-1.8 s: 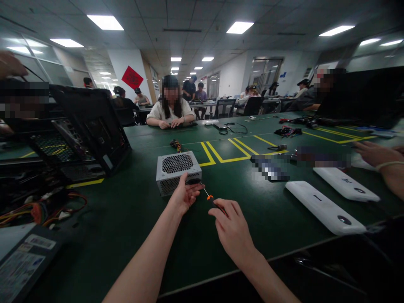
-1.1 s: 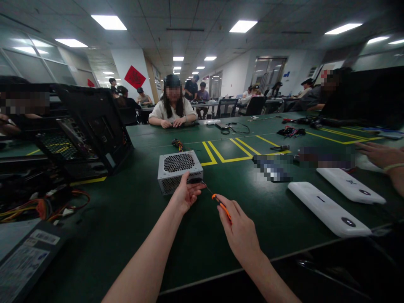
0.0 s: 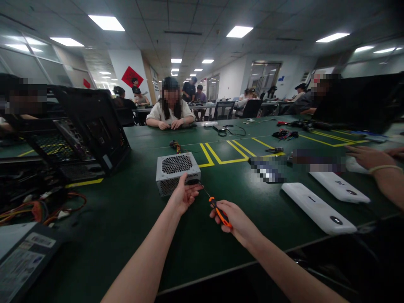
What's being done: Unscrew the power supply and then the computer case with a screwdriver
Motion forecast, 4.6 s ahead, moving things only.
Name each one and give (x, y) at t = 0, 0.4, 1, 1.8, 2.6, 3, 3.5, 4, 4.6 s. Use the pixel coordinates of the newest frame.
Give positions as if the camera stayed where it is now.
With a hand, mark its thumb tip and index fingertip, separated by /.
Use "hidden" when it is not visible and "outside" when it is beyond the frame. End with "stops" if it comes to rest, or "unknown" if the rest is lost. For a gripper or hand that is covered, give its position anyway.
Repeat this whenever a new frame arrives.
right hand: (217, 203)/(214, 206) (216, 203)/(212, 209) (221, 208)/(218, 202) (215, 215)/(216, 203) (221, 209)/(216, 199) (221, 212)/(218, 202) (219, 214)/(217, 203) (216, 215)/(213, 203) (222, 212)/(219, 204)

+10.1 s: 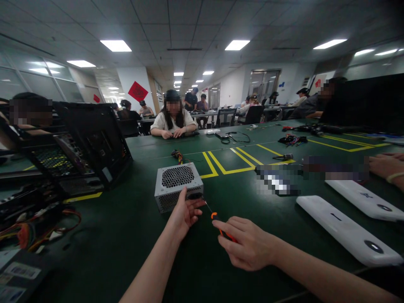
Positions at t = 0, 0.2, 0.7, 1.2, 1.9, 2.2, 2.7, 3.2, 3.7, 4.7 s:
orange and black screwdriver: (220, 226) (220, 223) (217, 231) (214, 235) (214, 235) (215, 231) (219, 232) stops
right hand: (229, 251)/(218, 241) (228, 244)/(217, 236) (217, 264)/(216, 236) (219, 266)/(210, 242) (218, 274)/(215, 245) (218, 274)/(210, 241) (222, 249)/(215, 242) (221, 242)/(214, 238) (222, 241)/(216, 233) (220, 241)/(218, 238)

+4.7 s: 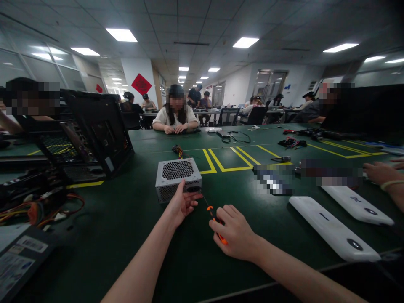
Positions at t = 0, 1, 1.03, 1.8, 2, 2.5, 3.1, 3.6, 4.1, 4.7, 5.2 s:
left hand: (185, 181)/(200, 192) (185, 181)/(200, 193) (185, 181)/(200, 193) (185, 181)/(199, 192) (185, 181)/(199, 192) (185, 181)/(199, 192) (185, 181)/(199, 192) (184, 180)/(198, 192) (185, 180)/(198, 193) (197, 191)/(196, 200) (192, 192)/(197, 187)
right hand: (215, 231)/(213, 228) (215, 230)/(212, 226) (215, 230)/(212, 225) (215, 231)/(209, 217) (219, 222)/(213, 215) (219, 226)/(214, 221) (218, 228)/(212, 220) (214, 234)/(208, 227) (213, 240)/(208, 229) (217, 235)/(210, 227) (216, 232)/(210, 227)

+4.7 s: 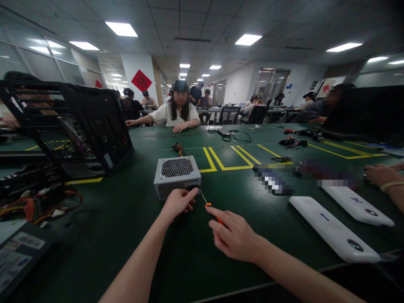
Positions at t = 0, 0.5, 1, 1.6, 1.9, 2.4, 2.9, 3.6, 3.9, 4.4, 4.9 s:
orange and black screwdriver: (215, 215) (214, 217) (213, 219) (211, 220) (209, 223) (207, 225) (208, 224) (214, 214) (208, 218) stops
left hand: (197, 189)/(196, 198) (191, 191)/(197, 185) (194, 192)/(199, 189) (193, 191)/(197, 188) (192, 190)/(196, 188) (193, 190)/(195, 189) (192, 189)/(194, 188) (194, 187)/(196, 186) stops
right hand: (217, 234)/(209, 226) (216, 231)/(210, 226) (215, 234)/(209, 228) (212, 243)/(206, 230) (213, 250)/(205, 230) (210, 251)/(204, 233) (210, 249)/(204, 231) (212, 234)/(211, 222) (212, 242)/(204, 226) (207, 247)/(204, 227) (211, 242)/(203, 225)

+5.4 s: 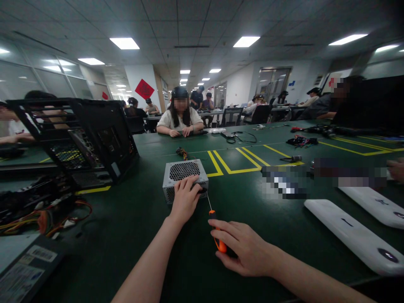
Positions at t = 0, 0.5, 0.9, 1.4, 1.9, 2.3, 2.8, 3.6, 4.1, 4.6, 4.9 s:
orange and black screwdriver: (217, 228) (217, 225) (217, 227) (218, 226) (216, 227) (218, 231) (219, 230) (227, 227) stops
right hand: (222, 255)/(211, 235) (223, 253)/(212, 237) (221, 256)/(214, 237) (221, 252)/(217, 238) (220, 259)/(213, 237) (220, 269)/(212, 241) (221, 264)/(211, 242) (225, 245)/(219, 231) (230, 234)/(222, 222) (230, 239)/(220, 226) (228, 234)/(224, 218)

